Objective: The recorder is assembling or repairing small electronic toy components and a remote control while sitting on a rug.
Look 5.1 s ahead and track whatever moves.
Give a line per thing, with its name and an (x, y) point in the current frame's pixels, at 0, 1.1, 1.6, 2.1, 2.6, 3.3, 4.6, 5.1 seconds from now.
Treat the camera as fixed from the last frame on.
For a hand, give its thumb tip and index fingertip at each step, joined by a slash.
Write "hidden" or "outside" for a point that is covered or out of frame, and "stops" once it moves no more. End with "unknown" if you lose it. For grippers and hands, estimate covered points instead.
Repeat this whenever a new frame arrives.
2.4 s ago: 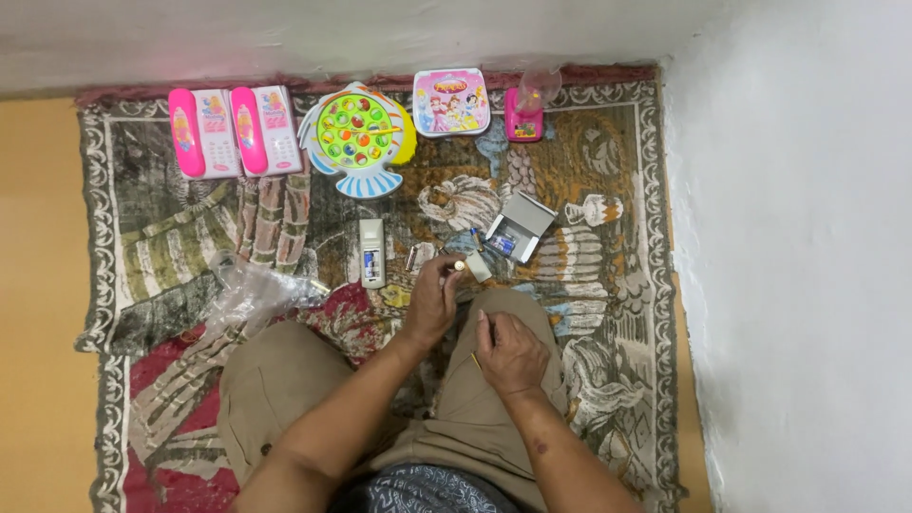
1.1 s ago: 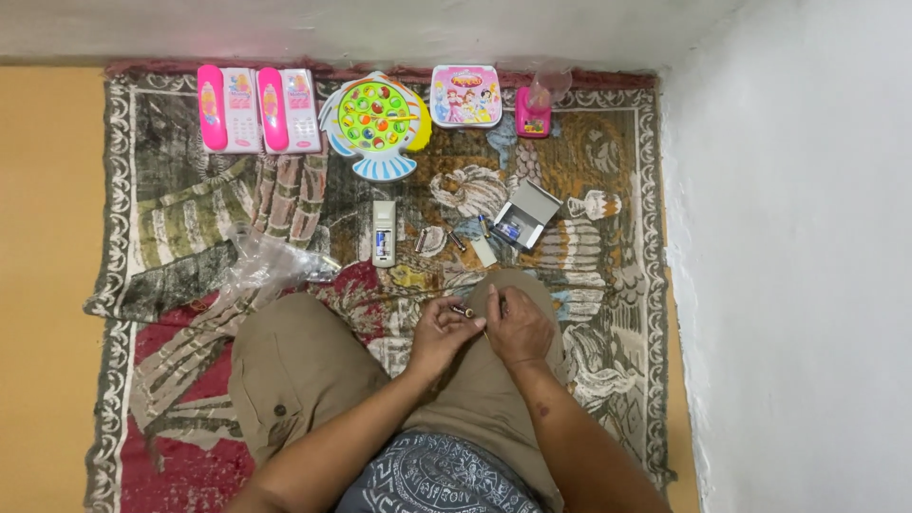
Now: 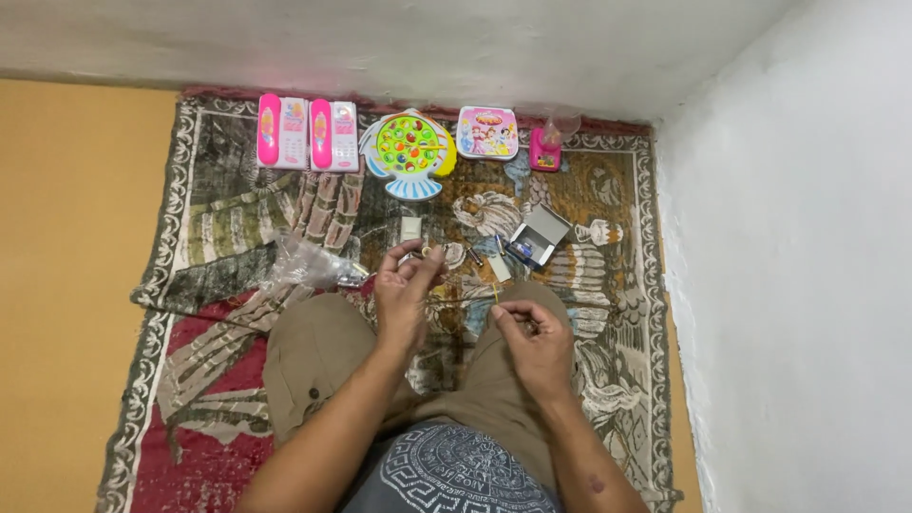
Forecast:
black and gold battery: (410, 256) hidden (436, 268) (528, 324) (545, 325) stops
yellow wire with small bulb: (473, 296) hidden (482, 330) (549, 303) (556, 291) (550, 295) stops
left hand: (438, 258)/(419, 240) (469, 281)/(475, 261) (440, 273)/(444, 252) (520, 360)/(539, 330) (528, 362)/(562, 337) (525, 362)/(560, 333) stops
right hand: (499, 314)/(499, 311) (481, 319)/(482, 307) (522, 298)/(524, 274) (583, 280)/(582, 257) (569, 292)/(554, 271) (564, 297)/(548, 279) stops

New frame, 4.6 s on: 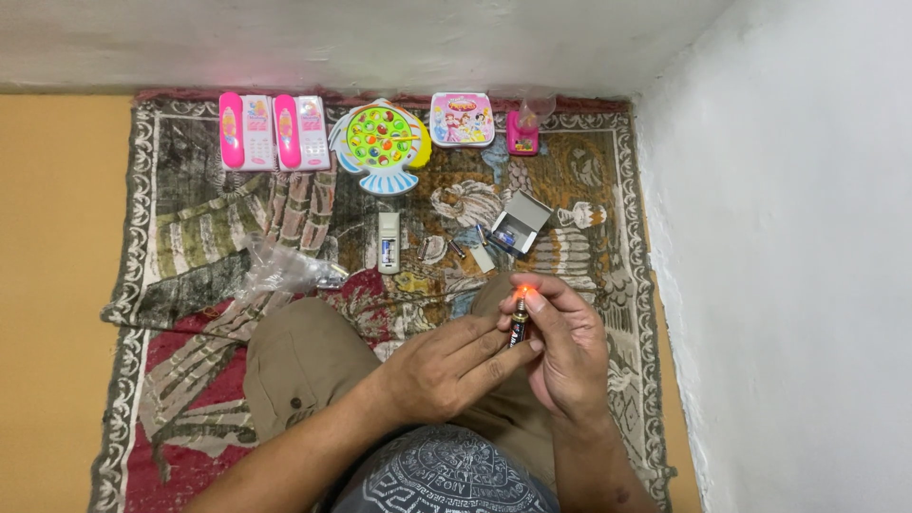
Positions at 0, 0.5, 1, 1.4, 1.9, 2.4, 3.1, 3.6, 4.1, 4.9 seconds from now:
black and gold battery: (517, 326) (515, 325) (515, 319) (490, 312) (527, 305) (507, 300) (505, 299) (491, 297) (470, 293) (462, 295)
yellow wire with small bulb: (523, 296) (522, 294) (522, 296) (520, 309) hidden hidden hidden hidden (476, 361) (471, 360)
white remote control: (388, 242) (388, 242) (388, 242) (388, 242) (388, 242) (388, 242) (459, 222) (448, 268) (448, 277) (450, 282)
left hand: (501, 366)/(535, 337) (501, 363)/(532, 337) (496, 361)/(527, 329) (477, 356)/(498, 325) (427, 289)/(414, 270) (407, 264)/(380, 259) (457, 243)/(454, 229) (436, 276)/(449, 265) (444, 289)/(448, 275) (461, 305)/(455, 283)
right hand: (537, 300)/(520, 282) (533, 299)/(517, 282) (534, 293)/(521, 278) (524, 284)/(505, 283) (520, 305)/(527, 297) (500, 302)/(505, 289) (498, 301)/(501, 287) (470, 317)/(479, 309) (480, 298)/(492, 280) (483, 287)/(477, 273)

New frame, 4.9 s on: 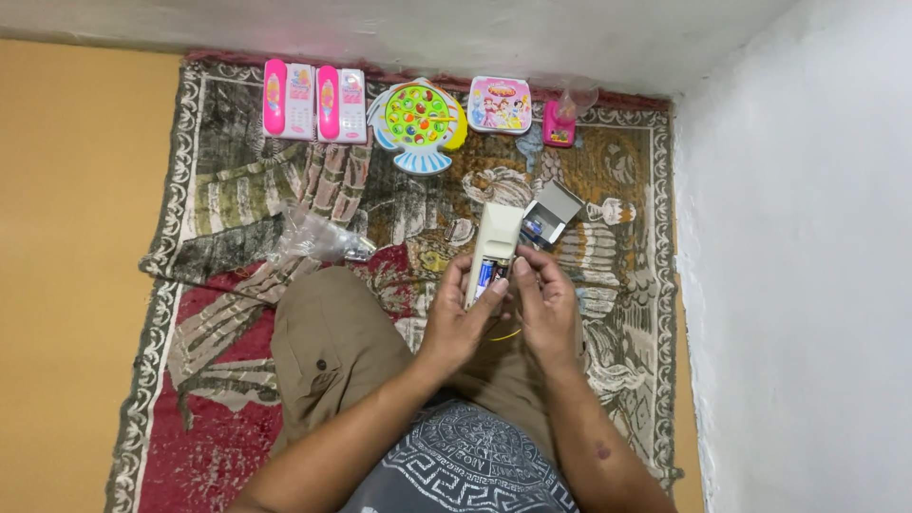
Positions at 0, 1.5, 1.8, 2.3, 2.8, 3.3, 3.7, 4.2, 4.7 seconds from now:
black and gold battery: (497, 274) (491, 271) (488, 270) (483, 273) (468, 284) (377, 297) (376, 285) stops
yellow wire with small bulb: (502, 338) (487, 344) (485, 348) (482, 350) (475, 356) (499, 307) (496, 240) hidden hidden
white remote control: (493, 256) (485, 255) (483, 254) (476, 258) (462, 265) (372, 279) (377, 265) stops
left hand: (497, 282)/(491, 261) (451, 273)/(479, 253) (453, 271)/(481, 247) (447, 277)/(473, 253) (444, 278)/(460, 263) (385, 304)/(367, 287) (381, 286)/(366, 271) stops
right hand: (521, 267)/(514, 253) (491, 279)/(483, 263) (485, 280)/(476, 261) (484, 278)/(471, 272) (476, 286)/(464, 275) (504, 300)/(502, 296) (487, 243)/(493, 241) (509, 254)/(523, 242) (512, 259)/(516, 257)

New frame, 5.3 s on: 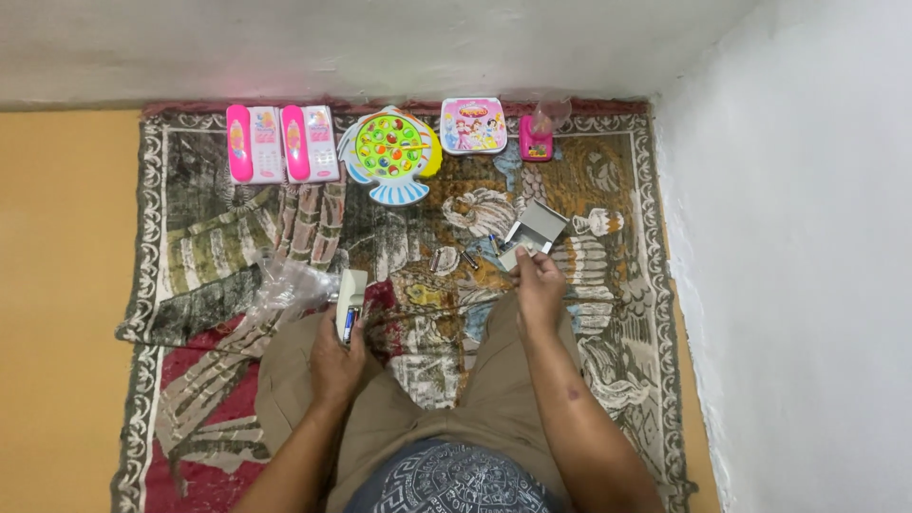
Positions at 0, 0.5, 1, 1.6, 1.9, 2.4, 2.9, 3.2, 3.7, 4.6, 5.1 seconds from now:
black and gold battery: (355, 321) (427, 302) (438, 306) hidden hidden hidden hidden hidden hidden hidden hidden
white remote control: (351, 305) (418, 292) (424, 298) (448, 312) (440, 315) (441, 313) (440, 315) (458, 331) (474, 331) (460, 326) (461, 330)
white remote battery cover: (513, 258) (529, 326) (506, 334) (448, 337) (450, 329) (449, 325) (449, 325) (465, 346) (476, 351) (468, 341) hidden
left hand: (357, 323)/(340, 307) (389, 292)/(417, 277) (383, 296)/(433, 283) (417, 317)/(454, 303) (443, 322)/(452, 304) (442, 325)/(451, 306) (437, 322)/(448, 304) (455, 347)/(464, 326) (480, 386)/(476, 321) (468, 365)/(463, 319) (470, 369)/(441, 316)
right hand: (520, 251)/(520, 258) (532, 325)/(538, 312) (524, 329)/(523, 317) (457, 363)/(445, 356) (458, 368)/(450, 353) (459, 366)/(454, 352) (479, 353)/(481, 323) (480, 336)/(482, 305) (482, 322)/(481, 313) (472, 325)/(470, 302) (465, 330)/(459, 318)

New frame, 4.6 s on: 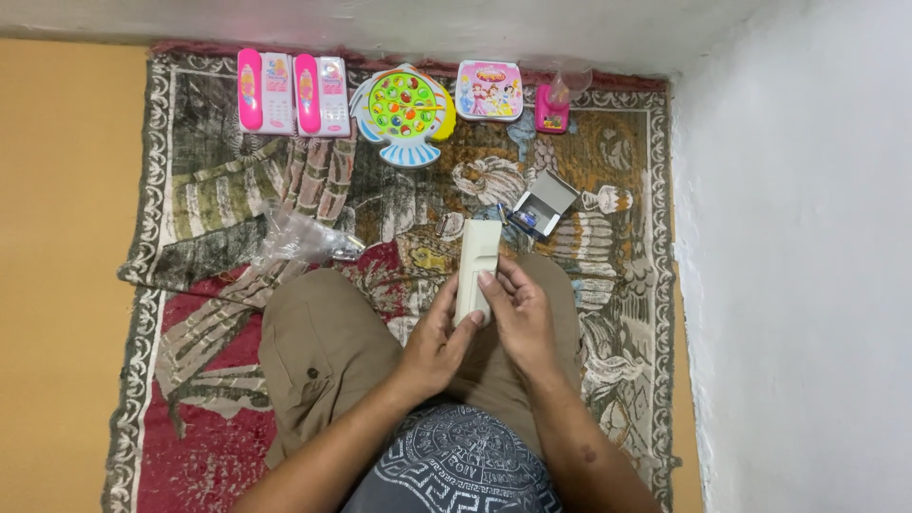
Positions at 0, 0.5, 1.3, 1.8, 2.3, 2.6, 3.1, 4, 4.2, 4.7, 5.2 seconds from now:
white remote control: (476, 272) (475, 278) (488, 197) (504, 136) (497, 126) stops
pink and yellow toy blender: (553, 107) (553, 107) (553, 107) (553, 107) (553, 107) (553, 107) (553, 107) (538, 129) (493, 205) (460, 276) (477, 280)
left hand: (479, 316)/(475, 273) (479, 321)/(454, 269) (476, 226)/(470, 196) (489, 161)/(497, 136) (484, 161)/(492, 132) (498, 192)/(498, 155) (556, 135)/(544, 104) (554, 155)/(534, 115) (509, 232)/(479, 191) (459, 277)/(418, 244) (446, 257)/(411, 228)
right hand: (484, 278)/(483, 257) (476, 284)/(470, 274) (525, 260)/(542, 245) (514, 250)/(527, 246) (516, 247)/(529, 243) (515, 253)/(528, 245) (513, 261)/(524, 257) (515, 254)/(528, 248) (513, 255)/(524, 247) (523, 248)/(537, 242) (503, 253)/(473, 249)

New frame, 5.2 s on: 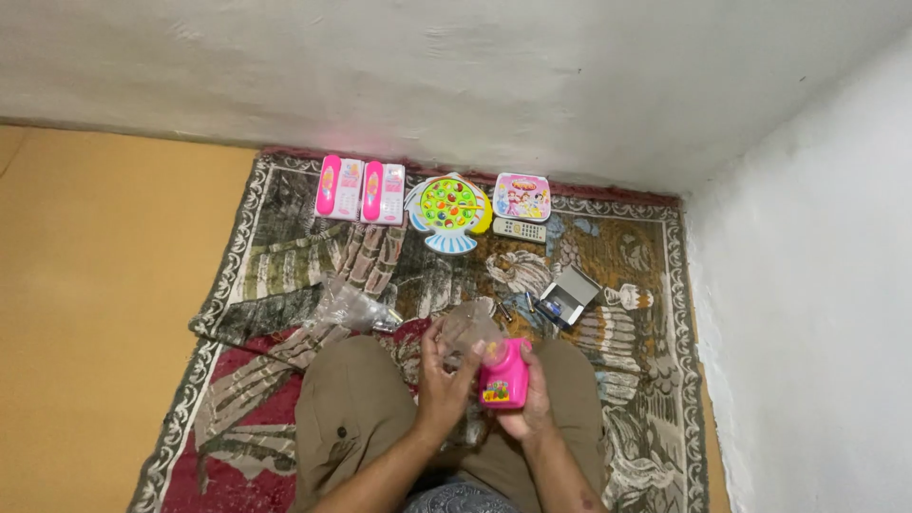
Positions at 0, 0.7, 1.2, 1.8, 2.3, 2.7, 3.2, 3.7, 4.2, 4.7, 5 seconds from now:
pink and yellow toy blender: (500, 370) (476, 345) (471, 341) (470, 342) (457, 352) (447, 343) (444, 346) (462, 353) (459, 329) stops
pink toy battery cover: hidden (476, 359) (473, 354) (469, 358) (464, 369) (471, 356) (489, 339) (507, 327) stops
left hand: (475, 346)/(445, 318) (450, 305)/(496, 325) (440, 317)/(483, 323) (440, 324)/(474, 320) (439, 338)/(464, 337) (433, 332)/(452, 336) (422, 327)/(450, 336) (443, 338)/(468, 345) (434, 312)/(468, 316) (426, 312)/(462, 309) (439, 314)/(464, 319)
right hand: (526, 347)/(497, 341) (522, 327)/(502, 303) (489, 342)/(491, 317) (478, 342)/(478, 325) (477, 350)/(468, 331) (480, 357)/(469, 346) (499, 341)/(496, 337) (506, 325)/(507, 321) (499, 340)/(499, 333) (464, 349)/(473, 346) (456, 352)/(467, 353)

